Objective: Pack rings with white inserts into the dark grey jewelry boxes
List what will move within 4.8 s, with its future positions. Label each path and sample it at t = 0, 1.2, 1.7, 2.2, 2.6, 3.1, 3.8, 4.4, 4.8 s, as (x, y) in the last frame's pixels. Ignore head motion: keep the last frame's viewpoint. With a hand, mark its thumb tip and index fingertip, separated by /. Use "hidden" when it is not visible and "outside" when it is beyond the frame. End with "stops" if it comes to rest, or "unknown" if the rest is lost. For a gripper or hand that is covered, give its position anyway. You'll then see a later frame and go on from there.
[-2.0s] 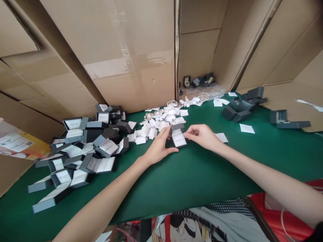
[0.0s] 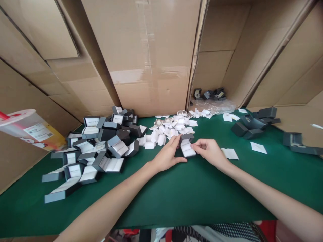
left hand: (189, 162)/(186, 136) (189, 162)/(186, 135) (188, 162)/(185, 135) (189, 162)/(186, 135) (188, 161)/(185, 133) (186, 156)/(188, 151) (187, 156)/(189, 148) (187, 155)/(187, 153) (186, 154)/(187, 155)
right hand: (190, 145)/(194, 151) (190, 146)/(195, 148) (193, 150)/(200, 159) (193, 151)/(201, 161) (195, 147)/(197, 152) (191, 152)/(192, 156) (189, 151)/(190, 154) (189, 152)/(189, 154) (192, 154)/(189, 156)

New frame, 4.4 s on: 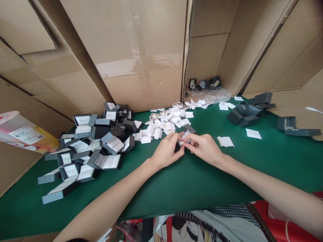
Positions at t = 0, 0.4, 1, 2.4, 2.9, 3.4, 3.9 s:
left hand: (183, 147)/(183, 145) (182, 146)/(183, 147) (181, 146)/(182, 147) (181, 146)/(183, 141) (181, 145)/(184, 146) (187, 151)/(188, 143) (186, 153)/(191, 146)
right hand: (184, 144)/(185, 146) (188, 145)/(185, 148) (191, 142)/(185, 140) (189, 142)/(188, 141) (192, 146)/(185, 141) (202, 131)/(197, 131) (194, 144)/(187, 142)

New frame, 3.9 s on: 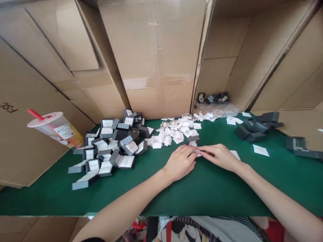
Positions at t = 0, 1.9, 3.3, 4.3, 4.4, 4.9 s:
dark grey jewelry box: (194, 146) (124, 160) stops
dark grey jewelry box: (249, 134) (249, 134) (195, 145) (202, 143) (202, 144) (195, 146)
white insert: hidden hidden hidden hidden (177, 136) (199, 144)
left hand: (194, 161)/(199, 155) (194, 160)/(198, 155) (182, 147)/(185, 137) (180, 136)/(180, 139) (181, 133)/(179, 139) (197, 143)/(193, 148)

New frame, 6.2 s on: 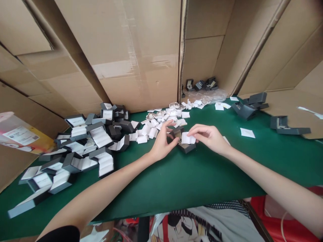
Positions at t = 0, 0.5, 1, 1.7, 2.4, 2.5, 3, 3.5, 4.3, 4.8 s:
white insert: (188, 138) (184, 139) (180, 137) (182, 138) (181, 139) stops
left hand: (178, 139)/(175, 122) (176, 138)/(177, 125) (175, 136)/(175, 125) (179, 140)/(180, 126) (181, 141)/(182, 127) (179, 141)/(181, 126) (181, 143)/(181, 127) (178, 143)/(182, 128) (180, 142)/(181, 129) (179, 138)/(181, 135)
right hand: (192, 134)/(188, 138) (193, 136)/(185, 139) (189, 140)/(182, 142) (187, 137)/(182, 135) (183, 137)/(183, 139) (183, 136)/(184, 138) (183, 137)/(184, 139) (185, 137)/(185, 138) (182, 145)/(187, 147) (183, 144)/(186, 146)

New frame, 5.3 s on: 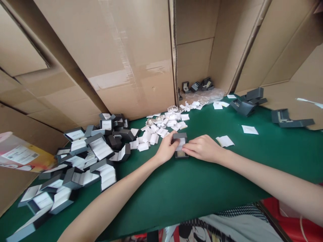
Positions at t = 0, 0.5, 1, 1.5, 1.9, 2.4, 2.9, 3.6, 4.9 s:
white insert: (218, 106) (218, 106) (218, 106) (218, 106) (218, 106) (218, 106) (198, 126) (191, 132) (190, 137)
left hand: (179, 140)/(179, 141) (182, 148)/(183, 139) (179, 147)/(182, 140) (179, 140)/(179, 142) (178, 140)/(181, 140) (178, 141)/(182, 141) (177, 138)/(178, 132) (179, 144)/(176, 128) (176, 137)/(179, 129)
right hand: (185, 149)/(188, 150) (186, 146)/(188, 147) (188, 146)/(185, 143) (186, 146)/(182, 144) (213, 118)/(211, 118) (216, 113)/(216, 105) (199, 125)/(195, 125) (192, 135)/(189, 132) (192, 133)/(193, 132)

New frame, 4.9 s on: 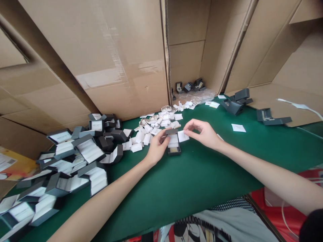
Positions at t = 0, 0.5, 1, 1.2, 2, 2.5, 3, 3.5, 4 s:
white insert: (183, 136) (181, 131) (179, 137) (178, 136) (176, 138) (172, 139) stops
left hand: (170, 137)/(172, 129) (169, 140)/(169, 126) (173, 140)/(173, 128) (174, 140)/(174, 128) (175, 140)/(175, 135) (170, 137)/(171, 134) (172, 138)/(172, 135) stops
right hand: (185, 132)/(185, 132) (185, 134)/(183, 126) (182, 135)/(179, 135) (182, 134)/(179, 135) (179, 137)/(177, 134) (200, 123)/(199, 123) (201, 122)/(199, 115) (183, 136)/(177, 135) (177, 135)/(166, 128)

